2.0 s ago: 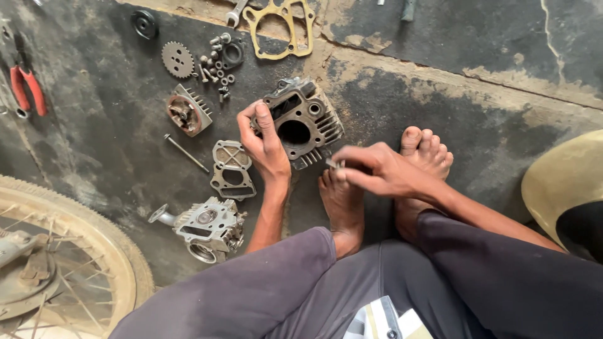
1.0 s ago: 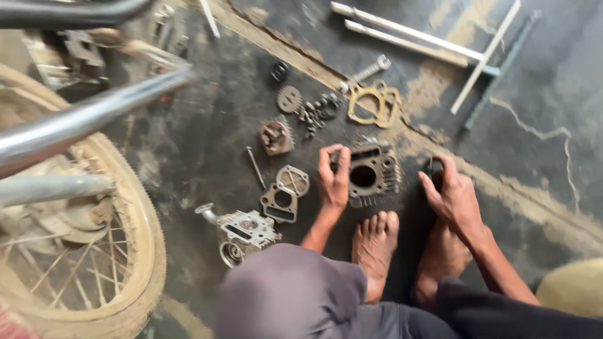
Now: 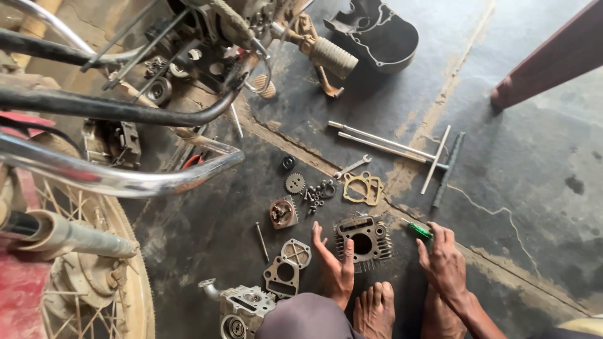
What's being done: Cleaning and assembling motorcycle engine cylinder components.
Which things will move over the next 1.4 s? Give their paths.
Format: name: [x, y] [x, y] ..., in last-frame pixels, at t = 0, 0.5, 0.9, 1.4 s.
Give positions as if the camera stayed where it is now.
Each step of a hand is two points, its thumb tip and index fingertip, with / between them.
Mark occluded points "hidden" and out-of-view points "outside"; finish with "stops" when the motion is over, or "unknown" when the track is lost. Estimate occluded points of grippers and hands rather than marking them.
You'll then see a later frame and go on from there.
small green-handled screwdriver: [417, 229] [408, 235] [387, 237] [393, 245]
left hand: [348, 241]/[316, 225] [356, 249]/[324, 226] [378, 275]/[333, 225] [377, 271]/[336, 223]
right hand: [419, 241]/[432, 223] [422, 245]/[424, 236] [402, 247]/[390, 232] [403, 251]/[399, 238]

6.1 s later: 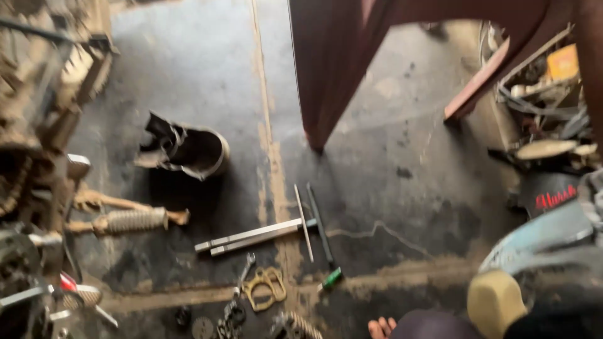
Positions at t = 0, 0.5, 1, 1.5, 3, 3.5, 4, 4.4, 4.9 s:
dark cloth rag: hidden hidden hidden hidden hidden hidden hidden [316, 216] [282, 283]

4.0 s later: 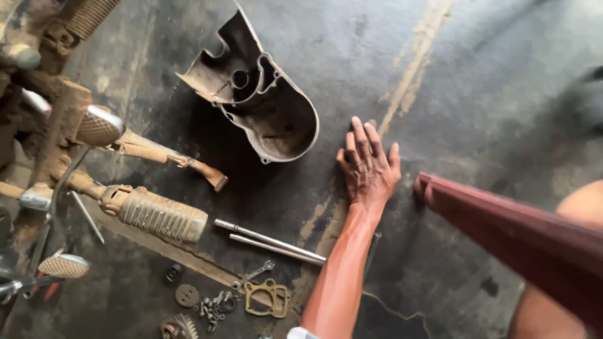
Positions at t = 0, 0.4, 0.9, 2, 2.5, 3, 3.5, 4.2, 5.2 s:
finned engine cylinder block: [269, 294] [269, 294] [269, 294] [265, 305] [276, 292] [262, 310] [264, 310] [256, 305] [256, 312]
dark cloth rag: hidden [404, 250] [313, 333] outside outside [247, 320] outside outside outside
left hand: [394, 139]/[366, 118] [323, 119]/[280, 94] outside/[316, 303] outside/[211, 304] outside/[223, 298] outside/[207, 313] outside/[211, 308] outside/[208, 305] outside/[210, 306]
right hand: outside/[584, 166] [461, 255]/[442, 235] outside/[341, 328] outside outside [258, 337]/[253, 322] outside outside outside

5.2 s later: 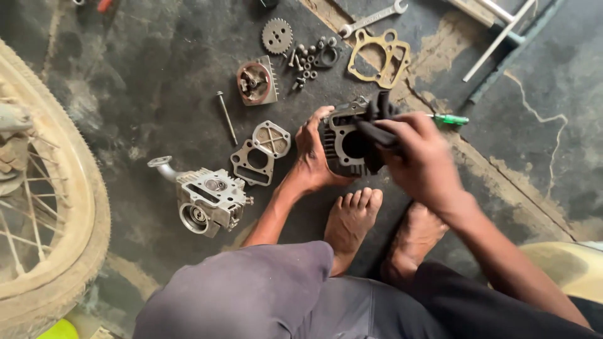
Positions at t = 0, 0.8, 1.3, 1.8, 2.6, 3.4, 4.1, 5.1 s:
finned engine cylinder block: [351, 139] [361, 138] [360, 132] [352, 141] [348, 135] [344, 139] [351, 136] [357, 133]
dark cloth rag: [377, 130] [344, 161] [342, 162] [391, 88] [398, 97] [356, 112] [372, 95] [430, 69]
left hand: [356, 173]/[322, 106] [348, 158]/[325, 113] [350, 158]/[319, 119] [362, 167]/[315, 118] [362, 166]/[313, 116] [361, 166]/[314, 114] [364, 164]/[315, 111] [361, 166]/[318, 111]
right hand: [386, 156]/[377, 128] [364, 188]/[350, 161] [344, 160]/[347, 157] [392, 129]/[390, 118] [406, 124]/[406, 104] [369, 131]/[357, 103] [403, 119]/[378, 93] [440, 79]/[440, 73]

